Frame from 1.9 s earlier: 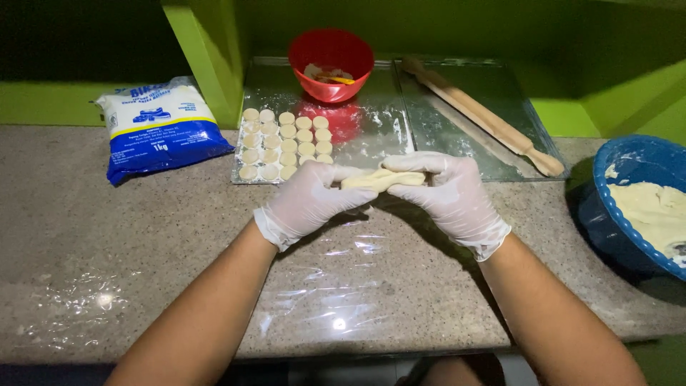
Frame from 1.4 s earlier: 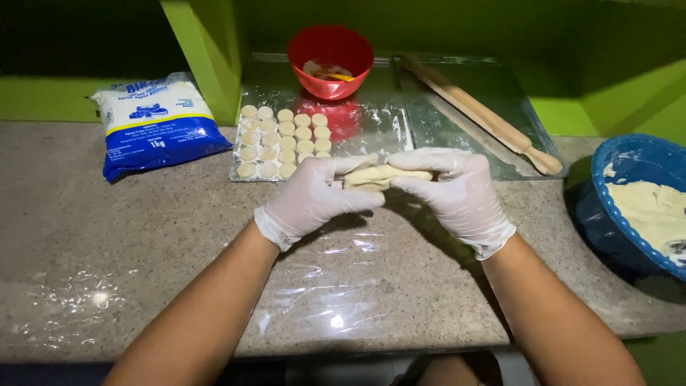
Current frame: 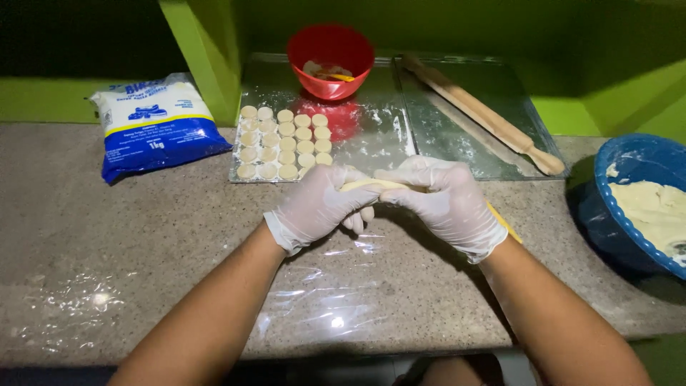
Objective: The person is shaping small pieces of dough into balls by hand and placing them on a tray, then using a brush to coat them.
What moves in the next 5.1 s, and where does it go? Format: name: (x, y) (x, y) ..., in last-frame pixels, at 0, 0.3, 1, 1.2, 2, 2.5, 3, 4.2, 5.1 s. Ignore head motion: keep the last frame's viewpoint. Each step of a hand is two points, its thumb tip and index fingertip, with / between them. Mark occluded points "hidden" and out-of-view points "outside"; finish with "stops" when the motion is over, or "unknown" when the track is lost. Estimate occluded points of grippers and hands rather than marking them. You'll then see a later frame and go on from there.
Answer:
lump of pale dough: (375, 186) (381, 184) (382, 183) (383, 185) (395, 197) (385, 200) (387, 203) (393, 193) (373, 179)
left hand: (388, 190)/(382, 204) (380, 183)/(383, 176) (377, 179)/(375, 195) (378, 187)/(378, 197) (406, 208)/(399, 187) (395, 211)/(386, 191) (380, 200)/(379, 196) (390, 185)/(384, 227) (377, 201)/(364, 173)
right hand: (378, 198)/(379, 174) (378, 201)/(384, 150) (379, 205)/(377, 150) (378, 197)/(377, 174) (393, 194)/(408, 197) (394, 211)/(398, 197) (370, 222)/(371, 185) (385, 197)/(379, 175) (392, 193)/(397, 161)

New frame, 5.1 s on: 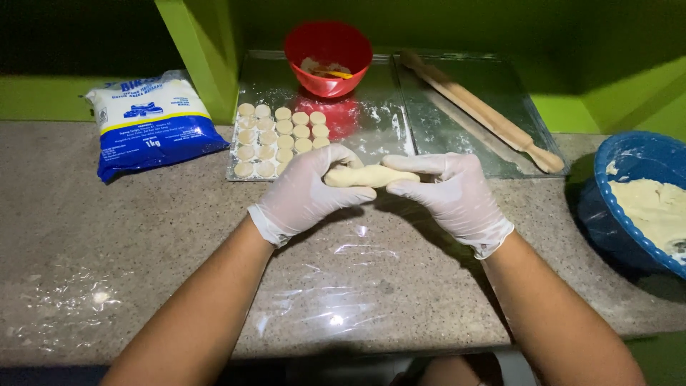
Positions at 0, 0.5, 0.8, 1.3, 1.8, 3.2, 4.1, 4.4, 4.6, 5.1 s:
lump of pale dough: (371, 177) (372, 175) (365, 159) (364, 151) (336, 156) (347, 202) (355, 213) (372, 193) (369, 201) (360, 206)
left hand: (375, 199)/(362, 171) (373, 192)/(370, 153) (370, 178)/(346, 117) (355, 144)/(360, 137) (327, 133)/(343, 120) (371, 146)/(358, 211) (382, 183)/(358, 231) (390, 199)/(364, 226) (396, 211)/(360, 236) (370, 186)/(354, 219)
right hand: (391, 190)/(395, 159) (389, 189)/(390, 155) (389, 171)/(388, 148) (381, 182)/(391, 147) (353, 218)/(351, 163) (363, 207)/(363, 155) (361, 219)/(362, 204) (382, 198)/(382, 179) (371, 218)/(365, 186) (376, 209)/(378, 186)

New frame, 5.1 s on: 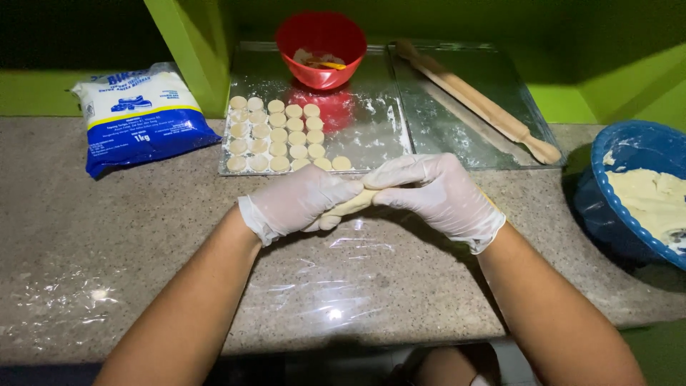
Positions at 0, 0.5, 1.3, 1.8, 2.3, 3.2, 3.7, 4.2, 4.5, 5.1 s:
lump of pale dough: (354, 202) (369, 188) (361, 202) (365, 202) (361, 194) (370, 179) (360, 184) (355, 203) (354, 201) (360, 195)
left hand: (364, 182)/(349, 214) (365, 196)/(344, 203) (374, 173)/(346, 220) (374, 176)/(363, 223) (364, 167)/(361, 209) (370, 183)/(368, 183) (335, 130)/(367, 180) (368, 148)/(377, 221) (364, 146)/(370, 220) (364, 152)/(360, 217)
right hand: (370, 205)/(372, 181) (376, 204)/(368, 164) (366, 211)/(364, 180) (366, 225)/(359, 162) (369, 217)/(367, 172) (379, 190)/(388, 159) (380, 182)/(384, 153) (375, 186)/(372, 146) (395, 160)/(390, 127) (364, 198)/(363, 166)

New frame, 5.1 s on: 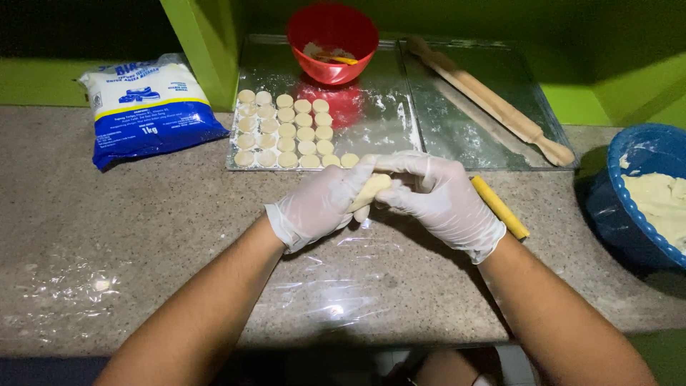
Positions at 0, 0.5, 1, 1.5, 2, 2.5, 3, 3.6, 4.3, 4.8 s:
lump of pale dough: (367, 192) (371, 164) (368, 153) (365, 174) (344, 177) (370, 182) (425, 156) (445, 159) (411, 158) (438, 166)
left hand: (372, 149)/(365, 214) (367, 149)/(367, 175) (381, 175)/(369, 139) (395, 184)/(390, 175) (351, 123)/(346, 184) (364, 125)/(391, 152) (356, 135)/(367, 114) (352, 133)/(362, 112) (358, 141)/(368, 124) (364, 141)/(374, 123)
right hand: (371, 195)/(370, 163) (399, 156)/(400, 130) (385, 169)/(389, 153) (369, 208)/(411, 173) (370, 211)/(399, 140) (355, 222)/(360, 154) (404, 155)/(406, 131) (397, 155)/(407, 140) (397, 153)/(397, 138) (396, 164)/(419, 151)

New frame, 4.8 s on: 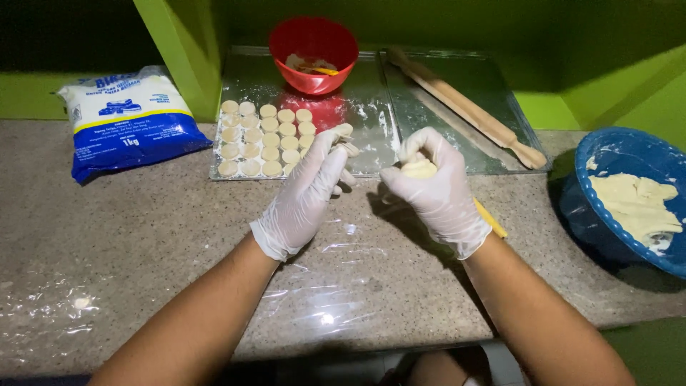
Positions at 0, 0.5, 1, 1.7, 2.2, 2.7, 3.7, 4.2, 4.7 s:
lump of pale dough: (419, 170) (418, 172) (414, 175) hidden hidden (423, 165) (351, 163) (316, 158) (333, 165)
left hand: (347, 148)/(356, 131) (346, 150)/(355, 133) (340, 170)/(352, 148) (313, 207)/(331, 206) unknown
right hand: (379, 170)/(401, 157) (368, 183)/(382, 158) (393, 189)/(407, 158) (373, 200)/(389, 201) (377, 187)/(400, 199) (378, 148)/(411, 176) (403, 152)/(384, 122) (393, 160)/(388, 116) (409, 155)/(367, 128)

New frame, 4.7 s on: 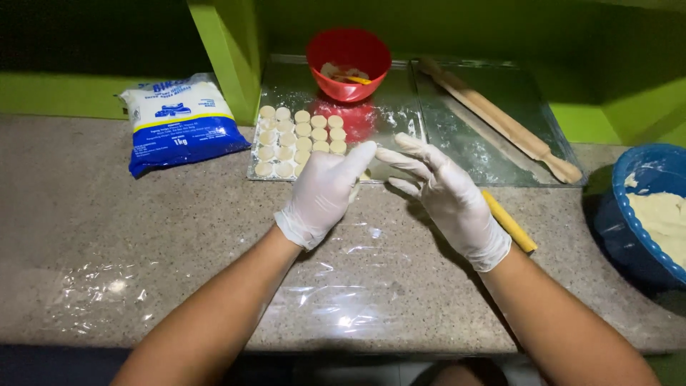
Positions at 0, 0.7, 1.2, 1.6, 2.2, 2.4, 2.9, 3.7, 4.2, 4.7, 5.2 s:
lump of pale dough: (361, 175) (389, 188) (451, 178) (442, 183) (441, 194) (444, 184) (400, 186) (375, 188) (355, 182) (354, 180) (353, 186)
left hand: (372, 149)/(343, 197) (366, 142)/(395, 136) (379, 163)/(374, 127) (383, 177)/(381, 138) (392, 178)/(394, 162) (400, 196)/(395, 167) (407, 211)/(398, 161) (389, 212)/(397, 165) (393, 187)/(372, 197) (392, 187)/(395, 178) (396, 171)/(370, 217)
right hand: (439, 170)/(397, 141) (364, 210)/(376, 164) (391, 187)/(418, 175) (402, 181)/(403, 150) (403, 185)/(425, 213) (409, 176)/(417, 193) (393, 187)/(406, 153) (382, 195)/(393, 162) (415, 164)/(414, 150) (406, 167)/(403, 159) (403, 169)/(397, 167)

